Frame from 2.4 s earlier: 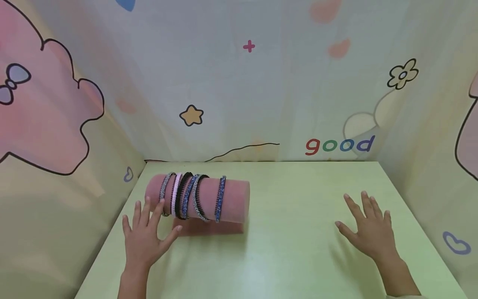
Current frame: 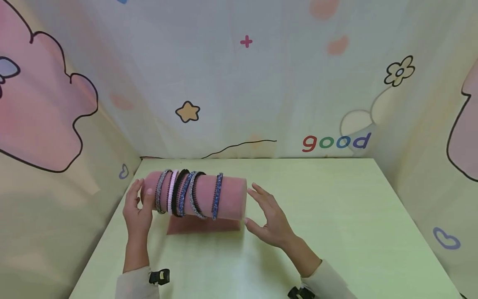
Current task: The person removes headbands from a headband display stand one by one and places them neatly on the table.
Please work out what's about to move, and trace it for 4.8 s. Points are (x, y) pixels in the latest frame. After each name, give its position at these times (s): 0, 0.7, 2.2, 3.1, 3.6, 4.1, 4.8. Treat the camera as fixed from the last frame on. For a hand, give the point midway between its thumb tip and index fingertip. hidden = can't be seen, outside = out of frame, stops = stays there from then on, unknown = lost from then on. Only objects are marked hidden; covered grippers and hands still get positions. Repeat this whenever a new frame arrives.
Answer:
blue rhinestone headband: (217, 195) (217, 195) (217, 195) (219, 194) (223, 194) (225, 194) (230, 195)
left hand: (155, 184) (155, 174) (160, 175) stops
right hand: (249, 202) (232, 194) (220, 186) (221, 189) (224, 188) (225, 188) (230, 189)

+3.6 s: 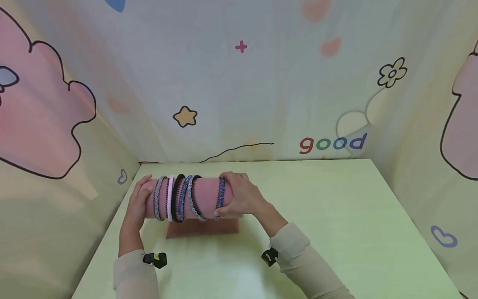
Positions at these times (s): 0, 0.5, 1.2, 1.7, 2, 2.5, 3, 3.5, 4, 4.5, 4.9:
blue rhinestone headband: (221, 197) (223, 197) (228, 197) (235, 196) (234, 196) (239, 196) (244, 196) (253, 196) (256, 198) (264, 198) (269, 201)
right hand: (221, 190) (223, 191) (228, 192) (235, 190) (235, 192) (238, 192) (242, 191) (250, 191) (256, 191) (265, 188) (271, 191)

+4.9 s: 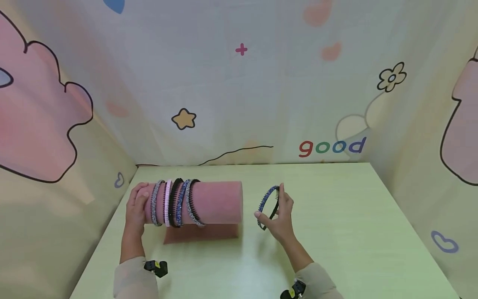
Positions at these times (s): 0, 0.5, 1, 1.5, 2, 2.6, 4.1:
right hand: (270, 195) (273, 197) (267, 196) (268, 200) (270, 201) (272, 198) (253, 179)

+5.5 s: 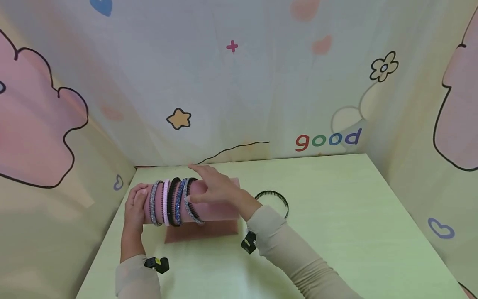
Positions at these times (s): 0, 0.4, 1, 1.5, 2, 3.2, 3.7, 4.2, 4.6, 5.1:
silver rhinestone headband: (187, 202) (188, 202) (193, 201) (197, 201) (204, 202) (222, 199) (231, 198) (242, 197) (248, 200) (253, 201)
right hand: (194, 179) (190, 191) (197, 193) (201, 194) (207, 193) (219, 191) (230, 189) (239, 191) (244, 192) (249, 193)

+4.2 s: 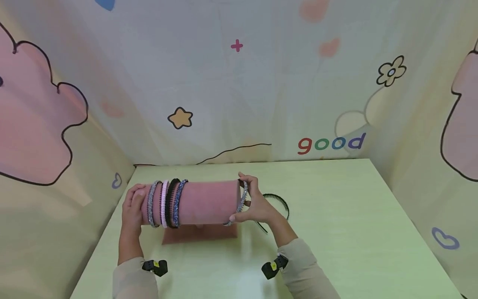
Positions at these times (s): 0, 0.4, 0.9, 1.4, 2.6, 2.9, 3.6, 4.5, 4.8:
silver rhinestone headband: (243, 200) (248, 203) (253, 205) (257, 206) (282, 209) (283, 213) (307, 205) (321, 206) (321, 206)
right hand: (240, 194) (244, 195) (250, 197) (256, 196) (281, 198) (282, 201) (306, 194) (319, 198) (319, 199)

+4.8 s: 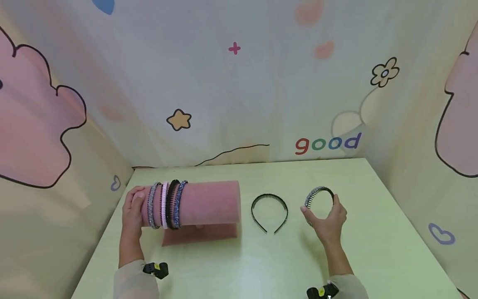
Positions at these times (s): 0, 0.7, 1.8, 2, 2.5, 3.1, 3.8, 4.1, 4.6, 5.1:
silver rhinestone headband: (319, 204) (315, 205) (307, 212) stops
right hand: (317, 198) (314, 196) (302, 200) (300, 201) (307, 194) (290, 195) (259, 189) (247, 187) (229, 189) (221, 189)

